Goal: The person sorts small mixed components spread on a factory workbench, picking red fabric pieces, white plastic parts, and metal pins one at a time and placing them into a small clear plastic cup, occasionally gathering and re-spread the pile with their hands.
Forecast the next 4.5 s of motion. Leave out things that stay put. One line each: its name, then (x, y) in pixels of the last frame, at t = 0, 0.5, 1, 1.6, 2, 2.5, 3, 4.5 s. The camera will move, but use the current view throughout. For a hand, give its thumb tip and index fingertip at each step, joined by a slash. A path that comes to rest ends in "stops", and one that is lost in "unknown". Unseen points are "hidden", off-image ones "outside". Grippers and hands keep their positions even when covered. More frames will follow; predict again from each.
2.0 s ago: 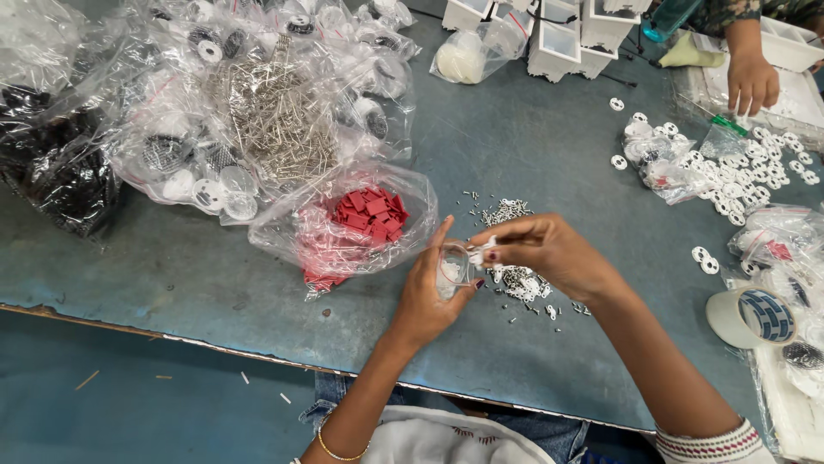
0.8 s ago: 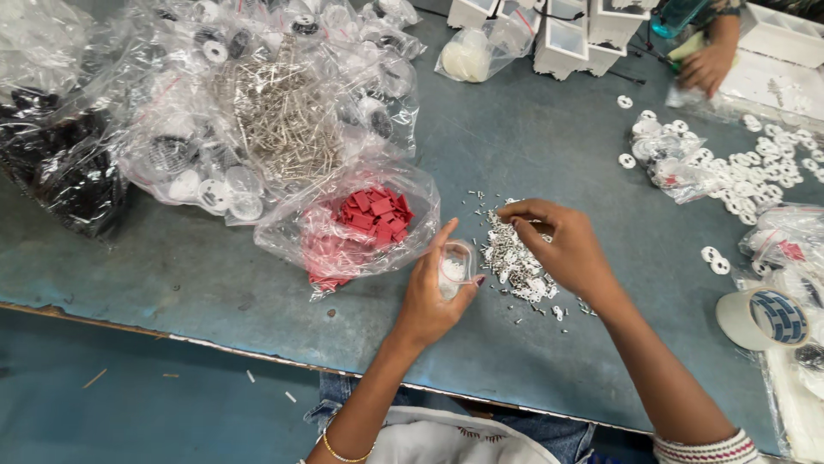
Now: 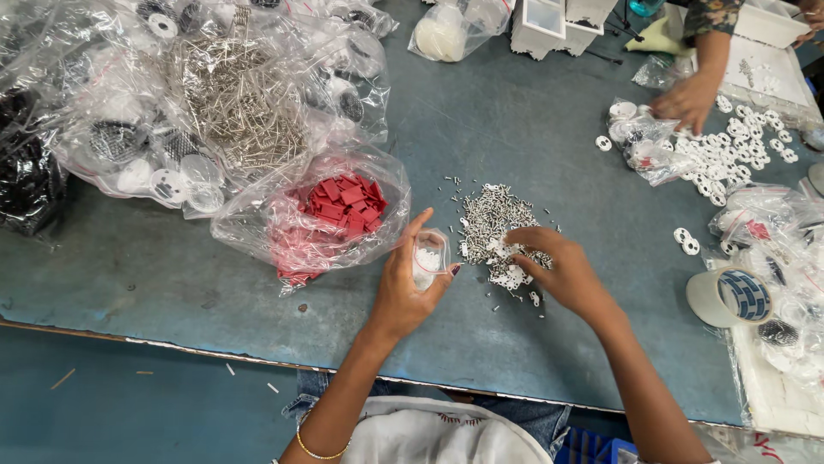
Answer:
bunch of small white plastic parts: (507, 268) (506, 252) (504, 248) (498, 247) (502, 245) (475, 244) (435, 257) hidden
right hand: (511, 264)/(507, 237) (507, 269)/(507, 236) (493, 273)/(497, 224) (507, 249)/(500, 235) (523, 238)/(513, 234) (494, 241)/(478, 232) (458, 258)/(441, 246) (516, 267)/(503, 248)

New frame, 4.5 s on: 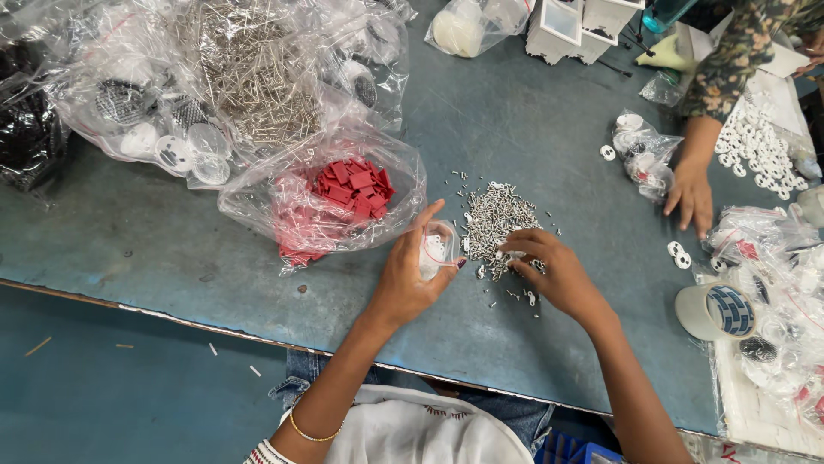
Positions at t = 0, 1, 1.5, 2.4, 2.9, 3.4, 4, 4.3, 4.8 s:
pinch of small white plastic parts: hidden hidden hidden hidden (495, 207) (484, 208) (469, 205) (515, 174) (509, 181)
right hand: (513, 267)/(502, 247) (519, 259)/(513, 248) (529, 247)/(518, 240) (478, 240)/(469, 223) (494, 207)/(487, 205) (472, 215)/(477, 213) (459, 212)/(457, 199) (517, 169)/(511, 167) (500, 185)/(500, 181)

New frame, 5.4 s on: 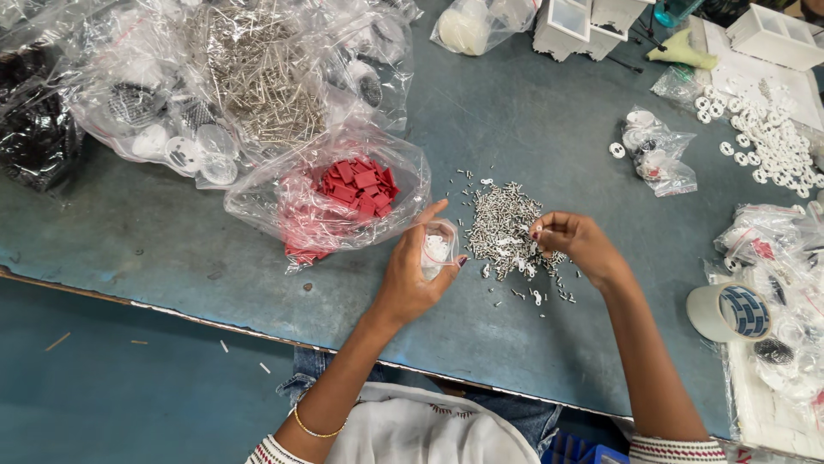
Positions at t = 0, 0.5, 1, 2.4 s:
pinch of small white plastic parts: (537, 232) (522, 232) (505, 178) hidden
right hand: (535, 233)/(529, 233) (523, 231)/(520, 233) (490, 186)/(490, 181) (501, 257)/(499, 236)

